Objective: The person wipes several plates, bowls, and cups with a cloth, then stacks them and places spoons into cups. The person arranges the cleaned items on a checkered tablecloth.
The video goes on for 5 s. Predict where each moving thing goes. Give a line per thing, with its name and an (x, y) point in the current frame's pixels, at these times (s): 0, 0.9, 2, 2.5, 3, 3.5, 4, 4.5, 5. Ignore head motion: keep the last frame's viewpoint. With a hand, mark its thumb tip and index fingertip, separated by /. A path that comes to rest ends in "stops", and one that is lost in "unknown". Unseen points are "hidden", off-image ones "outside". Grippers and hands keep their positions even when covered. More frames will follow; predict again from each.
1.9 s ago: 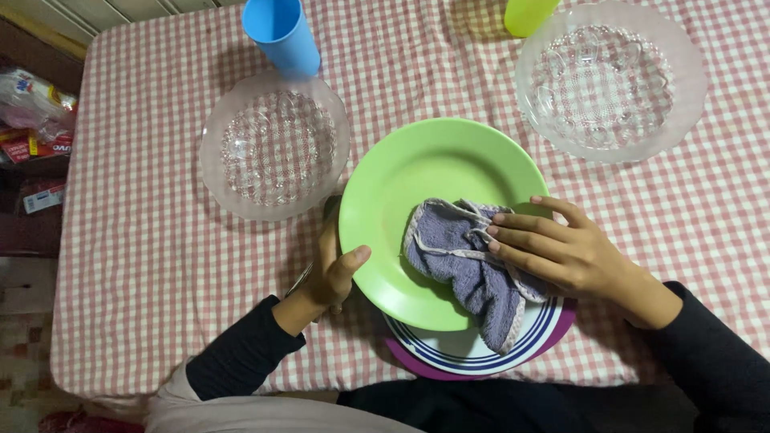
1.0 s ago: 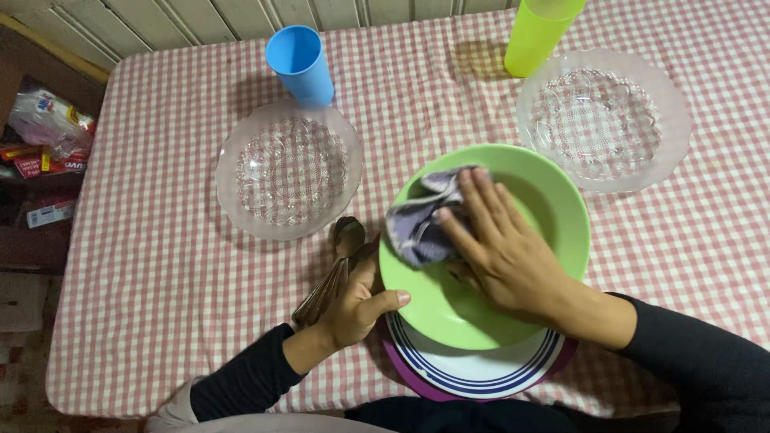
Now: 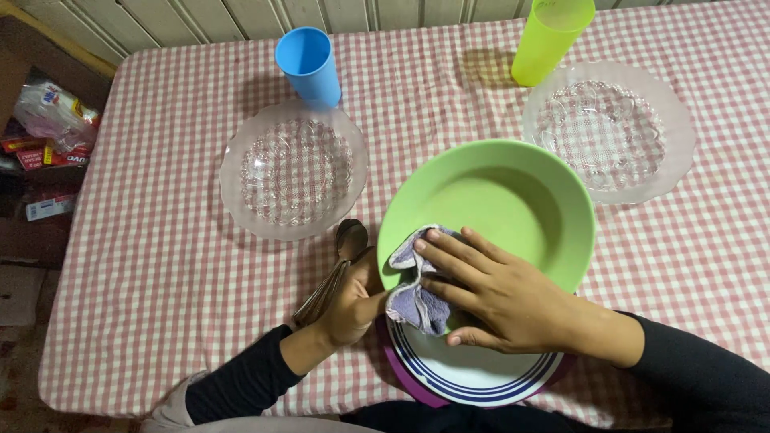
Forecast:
green plastic plate: (486, 238) (475, 257) (481, 250) (500, 191) (442, 171) (483, 210) (475, 238) (489, 308) (488, 295)
purple cloth with white trim: (421, 280) (503, 321) (529, 326) (526, 302) (600, 200) (458, 285) (612, 211) (606, 261) (580, 262)
left hand: (406, 292)/(416, 249) (406, 295)/(412, 302) (411, 290)/(422, 301) (354, 207)/(366, 153) (350, 226)/(355, 244) (410, 282)/(403, 286) (392, 308)/(408, 296) (452, 370)/(465, 363) (424, 376)/(470, 346)
right hand: (445, 342)/(424, 281) (519, 343)/(506, 345) (523, 318)/(517, 299) (522, 281)/(519, 278) (555, 221)/(577, 144) (458, 325)/(439, 265) (580, 221)/(609, 179) (589, 251)/(598, 231) (579, 264)/(566, 241)

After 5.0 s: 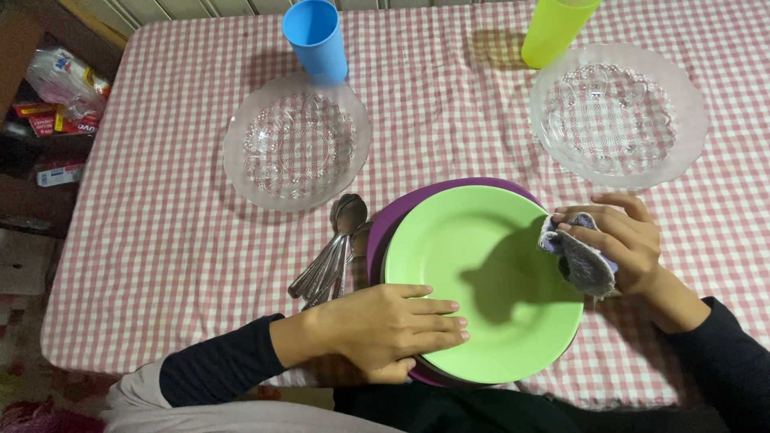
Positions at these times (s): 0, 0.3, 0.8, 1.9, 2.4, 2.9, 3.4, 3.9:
purple cloth with white trim: (580, 254) (576, 256) (578, 254) (490, 245) (524, 184) (541, 213) (497, 261) (506, 246)
clear patterned glass bowl: (297, 142) (297, 142) (296, 140) (516, 175) (462, 172) (448, 183) (452, 200) (448, 209)
left hand: (414, 362)/(463, 334) (385, 197)/(374, 147) (354, 155)/(349, 139) (434, 229)/(398, 272) (373, 180)/(398, 196) (330, 177)/(386, 170) (325, 203)/(381, 204) (323, 208)/(383, 215)
right hand: (579, 256)/(567, 231) (569, 274)/(563, 231) (572, 272)/(564, 230) (450, 322)/(434, 277) (516, 198)/(530, 152) (540, 222)/(534, 190) (467, 298)/(442, 294) (503, 282)/(484, 254)

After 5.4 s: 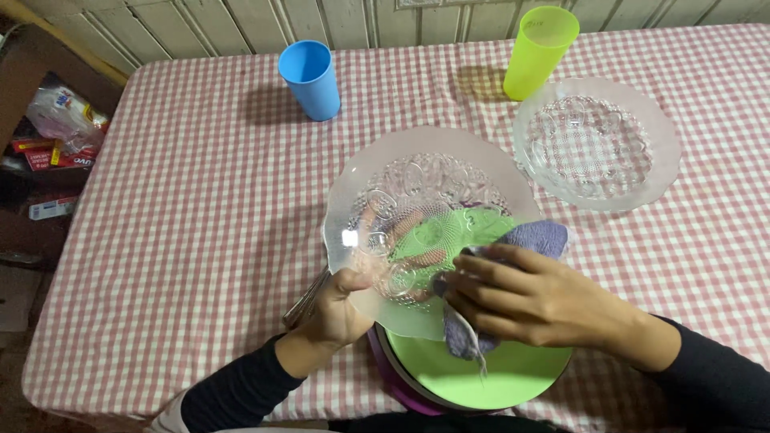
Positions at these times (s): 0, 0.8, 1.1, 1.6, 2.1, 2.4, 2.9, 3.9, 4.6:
purple cloth with white trim: (499, 277) (476, 310) (481, 248) (488, 278) (461, 256) (525, 194) (544, 239) (488, 263) (391, 279)
clear patterned glass bowl: (433, 232) (447, 252) (433, 246) (470, 286) (409, 212) (447, 261) (481, 301) (488, 320) (488, 320)
left hand: (362, 283)/(365, 289) (384, 331)/(371, 305) (379, 311)/(374, 222) (403, 338)/(432, 261) (352, 318)/(397, 252) (364, 291)/(395, 234) (401, 270)/(396, 231) (435, 322)/(409, 246) (376, 285)/(355, 265)
right hand: (477, 332)/(451, 300) (460, 350)/(415, 302) (490, 278)/(469, 218) (453, 304)/(433, 255) (466, 282)/(458, 219) (530, 216)/(530, 151) (554, 241)/(536, 222) (496, 332)/(512, 263) (645, 137)/(689, 149)

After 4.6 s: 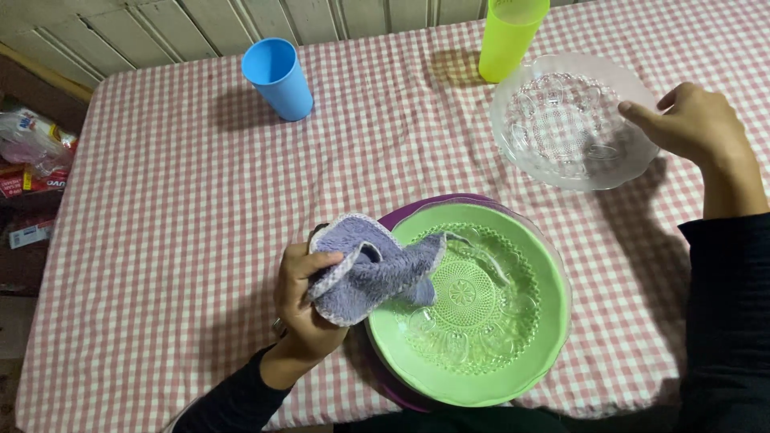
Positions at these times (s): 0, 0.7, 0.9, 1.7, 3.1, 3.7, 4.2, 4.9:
purple cloth with white trim: (371, 269) (283, 215) (265, 203) (393, 167) (408, 176) (430, 173) (486, 235) (462, 204)
clear patterned glass bowl: (576, 121) (599, 115) (619, 98) (469, 194) (459, 204) (468, 198) (460, 216) (468, 218)
left hand: (357, 277)/(333, 259) (243, 225)/(232, 202) (237, 230)/(216, 187) (382, 232)/(458, 183) (410, 169)/(418, 150) (423, 221)/(463, 171) (498, 305)/(520, 239) (472, 262)/(473, 188)
right hand: (620, 103)/(665, 112) (656, 97)/(631, 99) (701, 74)/(655, 84) (575, 186)/(519, 135) (569, 185)/(510, 145) (594, 175)/(525, 129) (590, 172)/(516, 141) (590, 170)/(514, 147)

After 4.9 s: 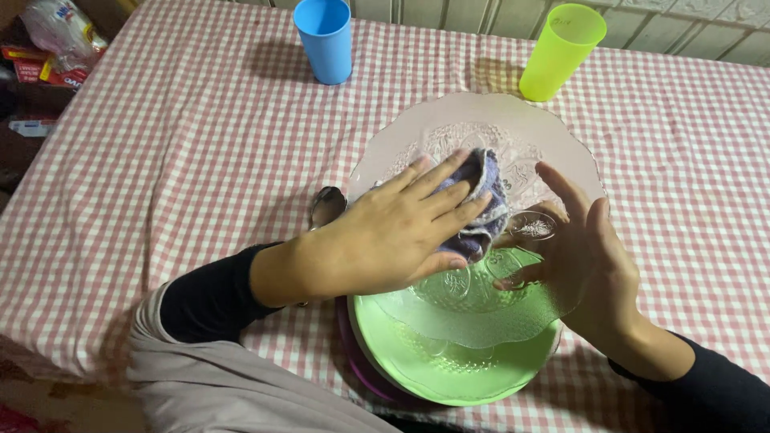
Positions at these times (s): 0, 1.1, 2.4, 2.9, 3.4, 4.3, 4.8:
purple cloth with white trim: (473, 204) (505, 292) (408, 203) (400, 82) (505, 259) (333, 62) (331, 68)
clear patterned glass bowl: (475, 218) (464, 239) (557, 172) (510, 168) (498, 178) (453, 300) (451, 303)
left hand: (466, 261)/(486, 193) (488, 362)/(534, 283) (422, 247)/(409, 218) (417, 107)/(407, 69) (512, 272)/(542, 273) (325, 63)/(341, 14) (327, 83)/(329, 34)
right hand: (601, 200)/(535, 166) (582, 214)/(528, 179) (609, 207)/(610, 141) (620, 237)/(568, 187) (615, 237)/(541, 180) (481, 398)/(438, 354) (466, 408)/(434, 362)

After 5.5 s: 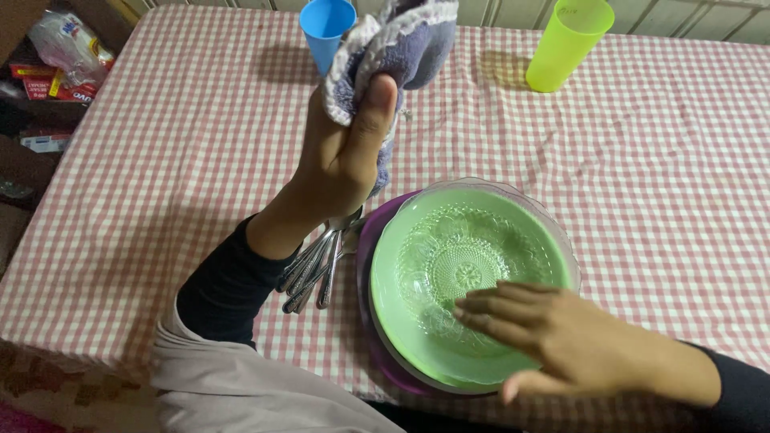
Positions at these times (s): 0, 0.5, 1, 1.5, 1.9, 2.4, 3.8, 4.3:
purple cloth with white trim: (390, 66) (440, 108) (533, 147) (510, 198) (408, 188) (525, 174) (520, 160) (416, 115)
lime green plastic cup: (568, 43) (568, 43) (552, 97) (532, 163) (525, 190) (544, 150) (485, 260) (510, 182)
left hand: (391, 86)/(407, 47) (430, 114)/(438, 118) (496, 152)/(500, 139) (489, 230)/(517, 225) (477, 259)/(506, 249) (504, 270)/(524, 203) (498, 140)/(521, 198) (438, 128)/(401, 138)
right hand: (498, 387)/(459, 306) (563, 48)/outside (506, 168)/(531, 89) (505, 202)/(492, 189) (494, 245)/(490, 187) (551, 201)/(547, 171) (545, 279)/(547, 278) (538, 218)/(606, 160)

